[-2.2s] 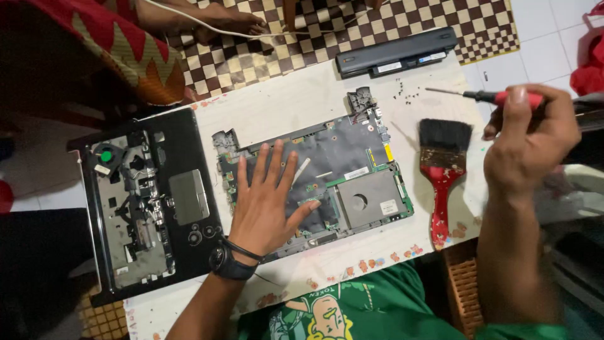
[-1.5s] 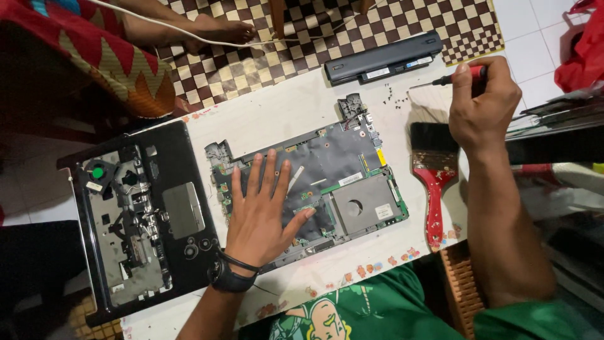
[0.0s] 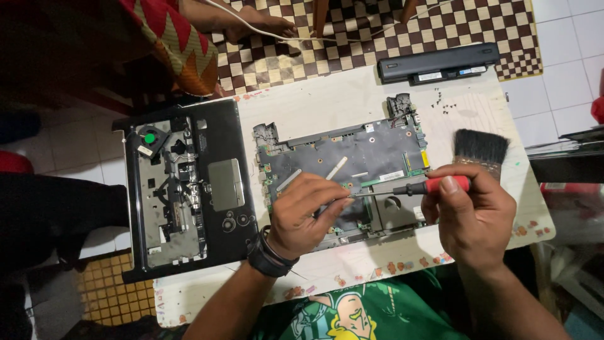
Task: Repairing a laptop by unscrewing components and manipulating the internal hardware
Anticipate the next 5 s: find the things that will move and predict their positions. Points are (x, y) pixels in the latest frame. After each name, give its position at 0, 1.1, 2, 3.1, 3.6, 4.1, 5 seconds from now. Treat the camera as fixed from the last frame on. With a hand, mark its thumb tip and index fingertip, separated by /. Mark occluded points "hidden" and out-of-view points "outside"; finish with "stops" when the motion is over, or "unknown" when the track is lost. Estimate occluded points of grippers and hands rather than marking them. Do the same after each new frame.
red and black screwdriver: (420, 189) (414, 193) (417, 194) (404, 196) (436, 154) (364, 124) (347, 117)
left hand: (351, 201)/(347, 195) (345, 201)/(343, 194) (344, 200)/(342, 194) (340, 195)/(342, 187) (352, 201)/(340, 163) stops
right hand: (447, 180)/(434, 179) (442, 192)/(431, 182) (444, 194)/(433, 183) (425, 207)/(421, 187) (456, 154)/(466, 140) (366, 128)/(368, 115) (342, 125)/(336, 100)

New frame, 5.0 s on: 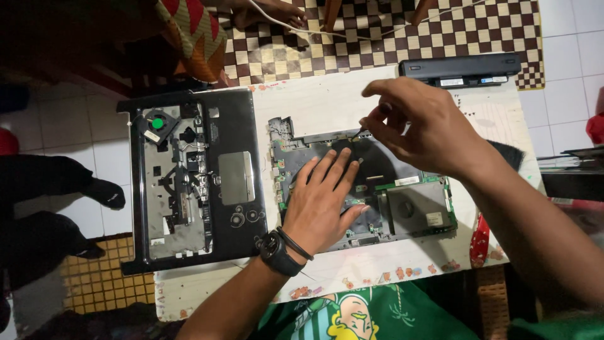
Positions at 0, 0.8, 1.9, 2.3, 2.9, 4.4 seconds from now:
red and black screwdriver: (377, 116) (369, 118) (362, 120) (364, 115) (367, 123) (355, 125)
left hand: (367, 206)/(356, 161) (365, 206)/(357, 160) (352, 137)/(358, 131) (362, 137)/(367, 121) (356, 144)/(357, 127) (355, 142)/(350, 141)
right hand: (369, 125)/(367, 98) (346, 123)/(390, 120) (357, 130)/(369, 117) (364, 127)/(369, 119) (373, 128)/(376, 127) (363, 126)/(364, 123)

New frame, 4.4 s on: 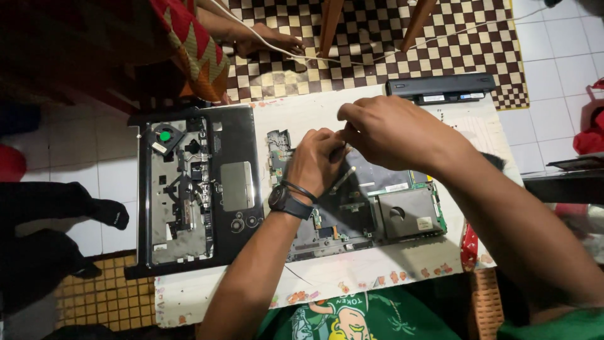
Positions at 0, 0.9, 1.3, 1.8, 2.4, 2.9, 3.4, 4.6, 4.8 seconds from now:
red and black screwdriver: (344, 134) (346, 133) (344, 135) (345, 136) (389, 115) (507, 107) (503, 115) (454, 159) (449, 160)
left hand: (347, 152)/(343, 152) (346, 152)/(342, 153) (347, 151)/(343, 149) (346, 151)/(342, 149) (349, 149)/(342, 151) (346, 147)/(343, 149) (346, 148)/(343, 149) (366, 154)/(378, 157) (374, 163)/(384, 167)
right hand: (351, 135)/(353, 132) (351, 136)/(356, 129) (347, 136)/(352, 131) (344, 140)/(352, 136) (397, 115)/(395, 104) (526, 89)/(522, 101) (520, 97)/(518, 108) (486, 147)/(465, 149) (480, 149)/(460, 151)

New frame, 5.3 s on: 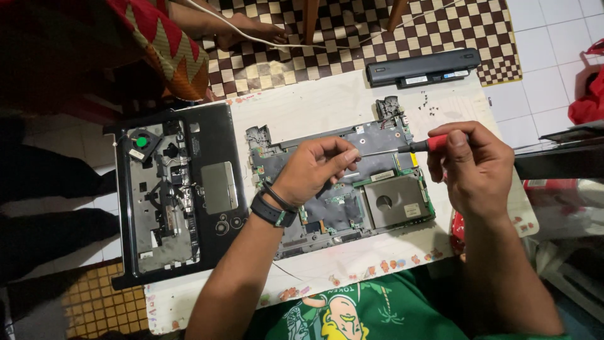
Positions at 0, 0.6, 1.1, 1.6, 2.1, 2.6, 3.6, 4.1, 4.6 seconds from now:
red and black screwdriver: (425, 145) (420, 147) (406, 159) (399, 164) (405, 163) (421, 140) (382, 115) (374, 111) (410, 130)
left hand: (354, 155)/(357, 160) (352, 153)/(354, 158) (341, 142)/(347, 147) (338, 140)/(345, 145) (346, 145)/(351, 149) (339, 142)/(343, 137) (353, 164)/(334, 134) (348, 159)/(334, 134) (335, 150)/(331, 131)
right hand: (453, 134)/(434, 135) (448, 136)/(432, 137) (424, 172)/(422, 157) (410, 175)/(413, 160) (419, 173)/(424, 157) (439, 138)/(441, 130) (377, 115)/(379, 107) (368, 105)/(376, 85) (417, 119)/(416, 117)

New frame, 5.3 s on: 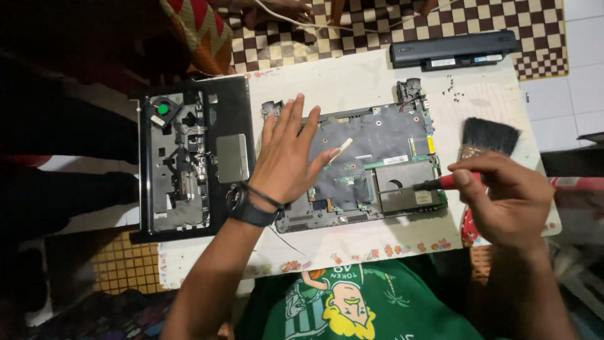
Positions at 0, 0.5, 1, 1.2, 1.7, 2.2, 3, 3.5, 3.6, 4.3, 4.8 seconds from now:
red and black screwdriver: (437, 184) (450, 187) (440, 190) (433, 191) (412, 196) (376, 201) (382, 207) (388, 207) (388, 208) (409, 203) (412, 203)
left hand: (334, 152)/(317, 107) (335, 163)/(324, 120) (332, 182)/(326, 128) (323, 210)/(324, 152) (322, 201)/(318, 161) (325, 199)/(319, 161) (348, 224)/(340, 216) (348, 221)/(343, 215) (347, 220)/(342, 217) (348, 213)/(339, 217) (348, 206)/(343, 204)
right hand: (460, 170)/(454, 167) (473, 175)/(467, 175) (462, 178)/(457, 176) (452, 180)/(450, 178) (424, 187)/(423, 187) (376, 198)/(376, 194) (392, 198)/(393, 200) (402, 198)/(400, 201) (402, 199)/(401, 202) (427, 192)/(425, 192) (435, 192)/(431, 189)

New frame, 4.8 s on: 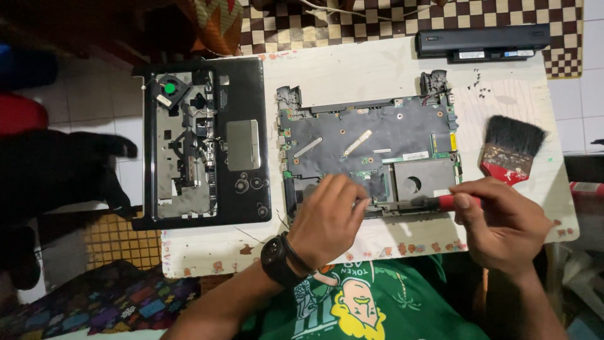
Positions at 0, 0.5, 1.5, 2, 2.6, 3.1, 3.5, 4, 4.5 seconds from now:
red and black screwdriver: (436, 203) (402, 236) (386, 241) (385, 236) (377, 238) hidden hidden hidden hidden
left hand: (368, 203)/(361, 201) (337, 191)/(345, 187) (334, 200)/(339, 194) (340, 204)/(339, 204) stops
right hand: (463, 193)/(457, 190) (407, 251)/(428, 246) (383, 253)/(379, 231) (397, 256)/(379, 224) (385, 256)/(375, 222) (376, 249)/(359, 216) (373, 250)/(358, 215) (381, 248)/(357, 217) (381, 247)/(357, 218)

